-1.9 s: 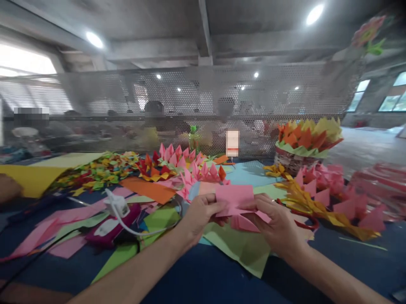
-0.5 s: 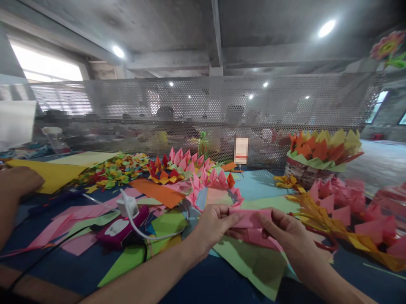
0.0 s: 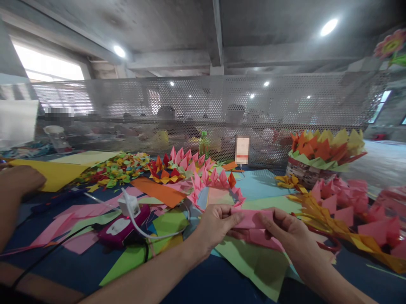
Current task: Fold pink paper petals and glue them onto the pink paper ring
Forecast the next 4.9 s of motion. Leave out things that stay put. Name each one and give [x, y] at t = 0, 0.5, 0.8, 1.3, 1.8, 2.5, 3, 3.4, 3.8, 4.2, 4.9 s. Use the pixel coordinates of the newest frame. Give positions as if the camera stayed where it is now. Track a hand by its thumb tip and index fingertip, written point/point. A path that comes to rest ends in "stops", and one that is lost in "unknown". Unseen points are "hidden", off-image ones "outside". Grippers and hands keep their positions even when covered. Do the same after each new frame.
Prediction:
left hand: [252, 214]/[248, 221] [253, 215]/[248, 222] [258, 230]/[256, 230] [258, 234]/[256, 239] [257, 231]/[253, 235] [255, 233]/[251, 239] [254, 230]/[247, 236] [250, 222]/[245, 231] [248, 218]/[247, 225] [251, 216]/[252, 214] [252, 222]/[247, 217]
right hand: [260, 214]/[262, 227] [259, 215]/[261, 225] [258, 218]/[260, 227] [257, 220]/[259, 229] [252, 226]/[254, 220] [251, 228]/[251, 208] [257, 221]/[257, 206] [257, 220]/[259, 206] [261, 212]/[260, 202] [260, 214]/[258, 205] [261, 213]/[261, 203]

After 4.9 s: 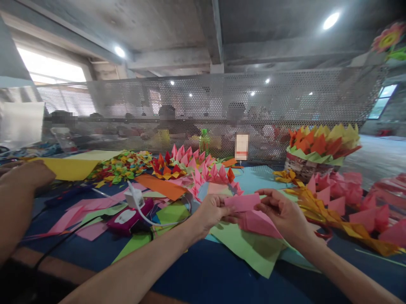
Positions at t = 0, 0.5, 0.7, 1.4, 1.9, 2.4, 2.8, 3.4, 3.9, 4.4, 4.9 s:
pink folded paper petal: [242, 203] [242, 205] [242, 207] [243, 213] [239, 210] [243, 202] [242, 201] [246, 200] [247, 201] [248, 202] [245, 200]
left hand: [246, 209]/[243, 206] [233, 191]/[246, 200] [237, 194]/[249, 204] [245, 205]/[254, 216] [245, 222]/[243, 213] [248, 218]/[246, 211] [250, 221]/[249, 210] [253, 224]/[250, 212] [254, 222]/[251, 212] [254, 223]/[249, 213] [250, 220]/[247, 217]
right hand: [256, 203]/[256, 194] [260, 201]/[256, 192] [260, 200]/[256, 192] [261, 203]/[255, 193] [253, 222]/[244, 227] [250, 217]/[249, 218] [248, 212]/[253, 213] [248, 211]/[255, 218] stops

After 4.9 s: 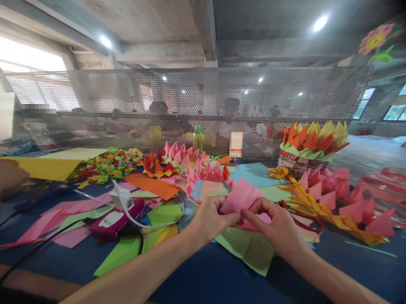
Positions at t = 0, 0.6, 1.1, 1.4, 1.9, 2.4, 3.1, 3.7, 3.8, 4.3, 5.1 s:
pink folded paper petal: [241, 198] [240, 196] [241, 198] [239, 200] [241, 199] [244, 196] [249, 214] [244, 226] [245, 227] stops
left hand: [247, 218]/[243, 216] [249, 216]/[246, 212] [249, 217]/[245, 211] [249, 223]/[245, 213] [248, 222]/[242, 214] [243, 214]/[239, 207] [234, 219]/[242, 216] [242, 207]/[240, 209] [243, 208]/[240, 214] stops
right hand: [243, 210]/[252, 219] [245, 210]/[254, 202] [247, 209]/[256, 202] [244, 212]/[252, 204] [247, 210]/[256, 203] [249, 208]/[256, 191] [251, 207]/[251, 201] [246, 209]/[246, 212] [247, 209]/[247, 213] [251, 213]/[241, 206] [252, 219]/[238, 210]

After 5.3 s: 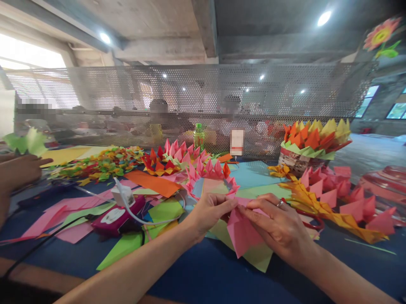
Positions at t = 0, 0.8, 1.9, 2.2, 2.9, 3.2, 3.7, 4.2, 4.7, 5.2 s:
pink folded paper petal: [245, 226] [241, 227] [242, 225] [243, 223] [242, 227] [245, 220] [242, 209] [248, 196] [245, 197] [241, 197]
left hand: [243, 201]/[242, 213] [241, 207]/[239, 218] [241, 201]/[233, 212] [241, 199]/[235, 212] [241, 197]/[235, 217] [248, 209]/[241, 224] [243, 205]/[242, 210] [235, 213]/[250, 196] [246, 212]/[243, 215] [241, 206]/[238, 205]
right hand: [253, 217]/[236, 209] [243, 211]/[246, 224] [243, 209]/[254, 225] [247, 210]/[251, 221] [245, 208]/[249, 221] [249, 202]/[251, 214] [245, 209]/[243, 211] [253, 195]/[256, 207] [251, 202]/[249, 212] [245, 211]/[238, 205]

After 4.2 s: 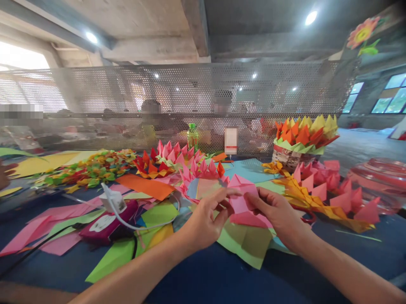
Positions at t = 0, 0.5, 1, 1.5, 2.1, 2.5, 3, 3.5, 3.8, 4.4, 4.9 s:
left hand: [229, 213]/[243, 195] [240, 211]/[237, 214] [235, 205]/[232, 204] [233, 204]/[230, 205] [231, 205]/[233, 207] [230, 208]/[234, 211] [232, 208]/[235, 192] [236, 200]/[238, 206] [236, 201]/[235, 211] [230, 198]/[233, 212] [242, 210]/[239, 210]
right hand: [246, 193]/[250, 205] [244, 201]/[243, 211] [238, 210]/[232, 204] [237, 211]/[231, 207] [232, 214]/[230, 208] [231, 214]/[234, 210] [233, 213]/[231, 204] [235, 211]/[236, 201] stops

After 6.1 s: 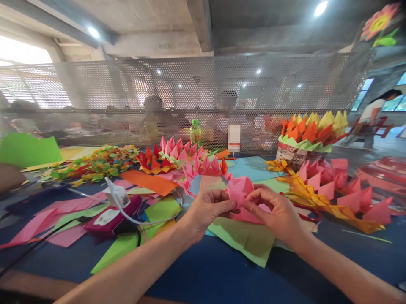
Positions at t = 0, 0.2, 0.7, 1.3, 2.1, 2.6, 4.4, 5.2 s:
pink folded paper petal: [240, 192] [240, 192] [241, 191] [242, 191] [243, 193] [243, 196] [242, 201] [238, 205]
left hand: [244, 203]/[238, 206] [246, 204]/[239, 207] [244, 206]/[242, 205] [244, 204]/[241, 203] [247, 209]/[243, 213] [244, 212]/[240, 217] [241, 202]/[236, 206] [243, 208]/[236, 206]
right hand: [243, 203]/[247, 206] [244, 203]/[250, 208] [246, 203]/[251, 211] [241, 203]/[240, 203] [243, 205]/[242, 208] [239, 212]/[238, 210] [265, 183]/[246, 189] [245, 199]/[243, 202]

